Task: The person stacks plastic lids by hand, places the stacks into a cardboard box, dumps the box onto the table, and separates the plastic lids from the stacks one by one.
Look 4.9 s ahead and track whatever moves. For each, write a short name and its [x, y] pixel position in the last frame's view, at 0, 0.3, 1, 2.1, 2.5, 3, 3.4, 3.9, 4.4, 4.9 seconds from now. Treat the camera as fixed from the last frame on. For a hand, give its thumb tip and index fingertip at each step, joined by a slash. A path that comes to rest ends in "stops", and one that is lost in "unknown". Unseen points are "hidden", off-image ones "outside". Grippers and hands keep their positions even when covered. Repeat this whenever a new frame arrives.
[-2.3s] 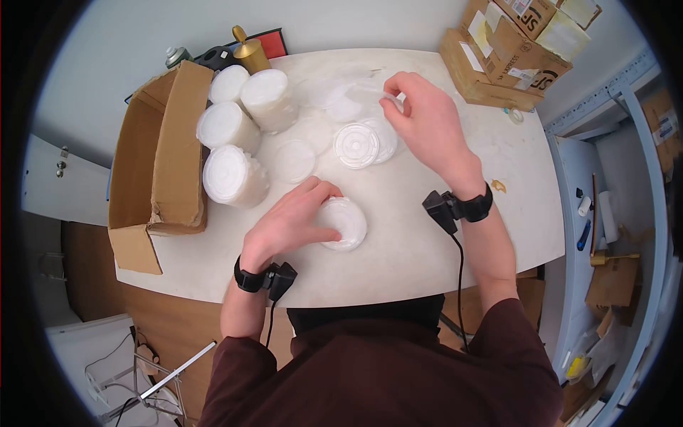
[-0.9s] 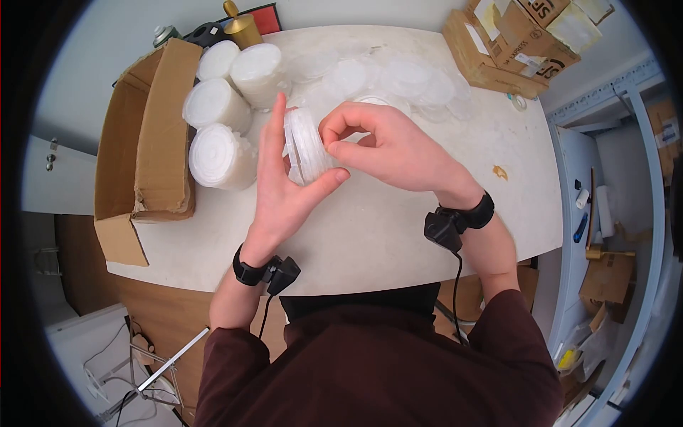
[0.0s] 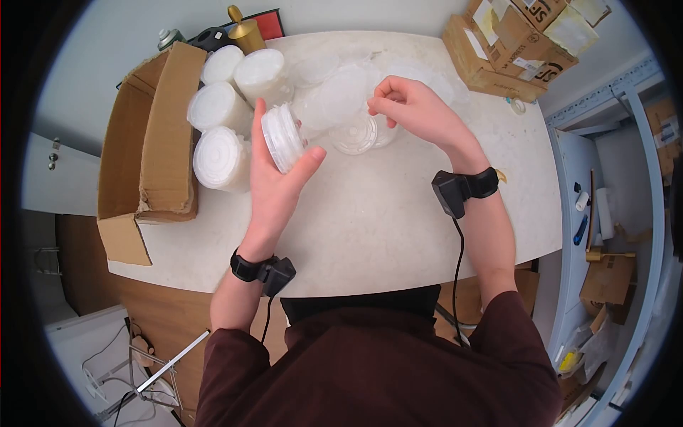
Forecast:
short stack of plastic lids: [283, 138] [303, 149] [312, 153] [311, 156] [312, 156] [313, 155] [290, 144] [304, 151] [306, 154] [309, 158]
clear plastic lid: hidden hidden hidden hidden hidden [337, 149] [329, 96] [313, 101] stops
clear plastic lid: hidden hidden hidden hidden hidden hidden hidden [327, 142] [364, 96] [364, 96]
left hand: [322, 150]/[266, 105] [350, 174]/[275, 101] [351, 175]/[278, 103] [356, 185]/[282, 104] [354, 186]/[279, 105] [354, 182]/[288, 104] [334, 156]/[265, 105] [348, 175]/[282, 103] [354, 180]/[277, 104] [355, 183]/[283, 104]
right hand: [373, 104]/[377, 111] [340, 150]/[343, 147] [342, 166]/[347, 163] [337, 158]/[335, 159] [337, 158]/[337, 159] [351, 150]/[354, 153] [367, 100]/[374, 105] [340, 149]/[347, 149] [334, 154]/[334, 147] [331, 173]/[336, 171]

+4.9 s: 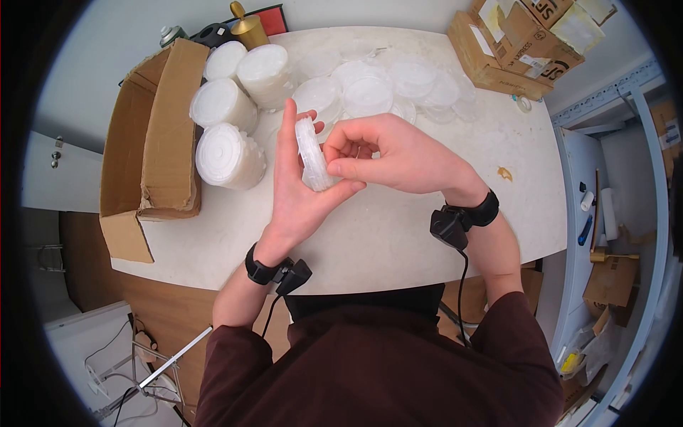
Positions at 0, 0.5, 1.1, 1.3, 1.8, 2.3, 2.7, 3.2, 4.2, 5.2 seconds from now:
short stack of plastic lids: [313, 155] [309, 152] [294, 141] [315, 151] [318, 154] [317, 156] [300, 147] [315, 154] [315, 152] [328, 163]
clear plastic lid: hidden [331, 147] [362, 95] [366, 92] [366, 92] [366, 92] hidden hidden hidden hidden
clear plastic lid: hidden hidden hidden hidden hidden [334, 150] [359, 81] [364, 99] hidden hidden
left hand: [359, 180]/[286, 100] [351, 173]/[298, 101] [326, 147]/[277, 102] [356, 174]/[291, 101] [362, 183]/[294, 101] [361, 186]/[306, 102] [343, 159]/[285, 101] [361, 178]/[292, 102] [356, 171]/[294, 101] [366, 195]/[313, 107]
right hand: [334, 170]/[339, 168] [349, 154]/[358, 154] [385, 90]/[391, 95] [352, 130]/[359, 129] [340, 162]/[343, 165] [346, 154]/[349, 157] [385, 90]/[387, 98] [339, 174]/[339, 167] [364, 122]/[370, 116] [336, 148]/[335, 155]

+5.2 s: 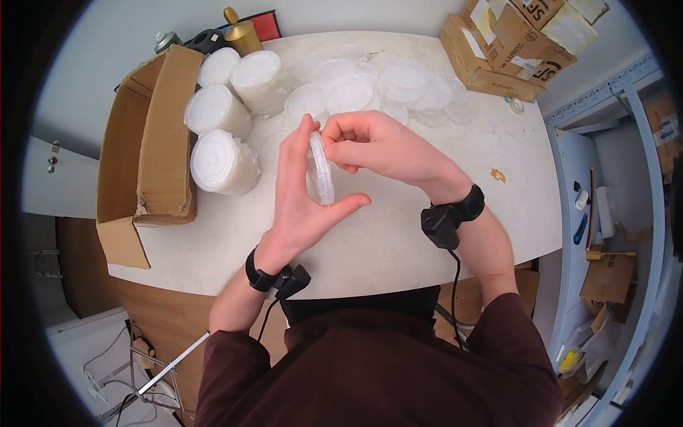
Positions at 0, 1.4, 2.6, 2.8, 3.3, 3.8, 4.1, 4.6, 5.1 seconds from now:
clear plastic lid: hidden hidden [303, 160] [304, 155] [438, 45] hidden hidden hidden hidden
left hand: [359, 199]/[306, 113] [346, 177]/[291, 110] [256, 131]/[311, 123] [256, 131]/[314, 123] [307, 139]/[343, 135] [342, 166]/[337, 133] [375, 155]/[365, 99] [382, 124]/[365, 76] [310, 222]/[275, 166]
right hand: [328, 153]/[327, 161] [360, 124]/[369, 121] [322, 193]/[307, 158] [323, 182]/[308, 156] [444, 44]/[453, 32] [412, 47]/[413, 38] [403, 57]/[412, 41] [410, 62]/[419, 52] [342, 86]/[339, 55]

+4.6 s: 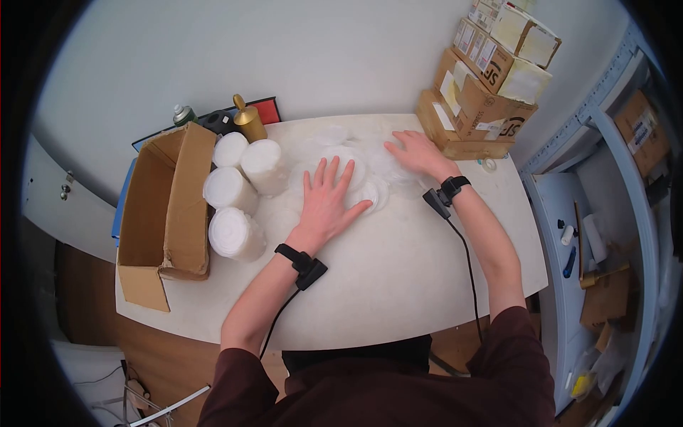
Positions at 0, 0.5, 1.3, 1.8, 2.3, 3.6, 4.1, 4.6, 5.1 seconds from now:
thick stack of plastic lids: [232, 232] [232, 232] [238, 229] [248, 231] [339, 284] [325, 349] [325, 345] [328, 330] [306, 327]
clear plastic lid: hidden hidden hidden hidden [310, 283] [329, 231] stops
clear plastic lid: hidden hidden hidden hidden hidden [416, 298] [367, 254] stops
clear plastic lid: hidden hidden hidden hidden hidden hidden hidden [338, 333] [368, 264]
left hand: [366, 202]/[349, 162] [307, 282]/[280, 241] [235, 270]/[217, 247] [231, 287]/[217, 255] [292, 311]/[277, 283] [292, 345]/[328, 332] [295, 357]/[315, 310] [299, 334]/[318, 297] [282, 314]/[313, 299]
right hand: [388, 145]/[396, 132] [328, 178]/[326, 151] [237, 229]/[245, 213] [242, 240]/[245, 216] [341, 288]/[337, 261] [400, 326]/[394, 302] [343, 355]/[342, 345] [349, 348]/[347, 343] [389, 285]/[382, 283]

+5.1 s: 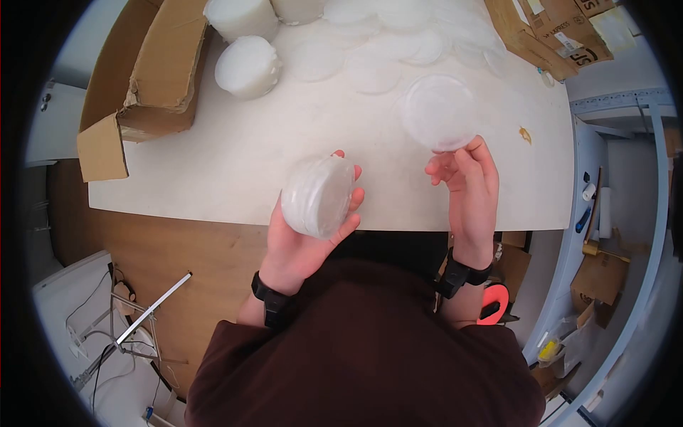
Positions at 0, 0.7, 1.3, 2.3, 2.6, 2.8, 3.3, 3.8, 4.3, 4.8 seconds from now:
thick stack of plastic lids: [318, 196] [348, 197] [355, 198] [307, 181] [336, 191] [341, 198] [339, 199] [334, 194] [350, 203] [333, 195]
clear plastic lid: [440, 112] [451, 97] [451, 97] [451, 97] [451, 97] [451, 97] [451, 97] [451, 97] [451, 97] hidden
clear plastic lid: hidden hidden [378, 201] [434, 109] [393, 80] [393, 80] [393, 80] hidden hidden hidden
clear plastic lid: hidden hidden hidden hidden hidden hidden [375, 208] [404, 81] [404, 81] hidden
clear plastic lid: hidden hidden hidden hidden hidden hidden hidden hidden [378, 209] [442, 130]
left hand: [288, 173]/[337, 156] [312, 209]/[327, 154] [363, 239]/[335, 156] [306, 213]/[319, 157] [358, 233]/[326, 156] [364, 238]/[315, 155] [360, 238]/[317, 161] [358, 231]/[314, 156] [374, 246]/[325, 160] [357, 237]/[322, 157]
right hand: [455, 152]/[444, 148] [365, 233]/[371, 222] [373, 231]/[374, 226] [454, 146]/[451, 138] [386, 224]/[385, 210] [375, 227]/[376, 214] [380, 231]/[381, 228] [414, 184]/[415, 175] [378, 236]/[381, 229] [447, 150]/[445, 144]

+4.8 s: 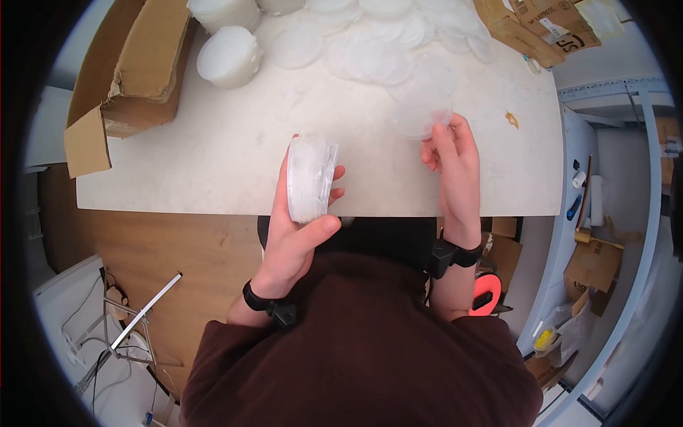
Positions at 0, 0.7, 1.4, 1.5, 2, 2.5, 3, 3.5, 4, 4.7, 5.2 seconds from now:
thick stack of plastic lids: [312, 178] [336, 181] [341, 185] [328, 180] [343, 180] [361, 188] [336, 175] [341, 177] [360, 189] stops
clear plastic lid: hidden [429, 79] [443, 83] [443, 83] hidden hidden hidden hidden hidden hidden hidden
clear plastic lid: hidden hidden [376, 188] [382, 180] [447, 83] hidden hidden hidden hidden hidden hidden
left hand: [336, 219]/[301, 142] [361, 221]/[308, 139] [368, 228]/[311, 140] [360, 221]/[308, 138] [371, 222]/[313, 136] [380, 234]/[327, 138] [347, 215]/[345, 147] [359, 216]/[319, 136] [383, 233]/[326, 138] [382, 231]/[328, 139] [383, 231]/[335, 140]
right hand: [430, 131]/[428, 125] [440, 111]/[440, 106] [385, 208]/[390, 207] [419, 192]/[417, 193] [414, 173]/[416, 168] [385, 212]/[386, 205] [408, 202]/[409, 205] [445, 141]/[444, 145] [381, 218]/[386, 211] [384, 219]/[388, 215] [382, 223]/[388, 220]

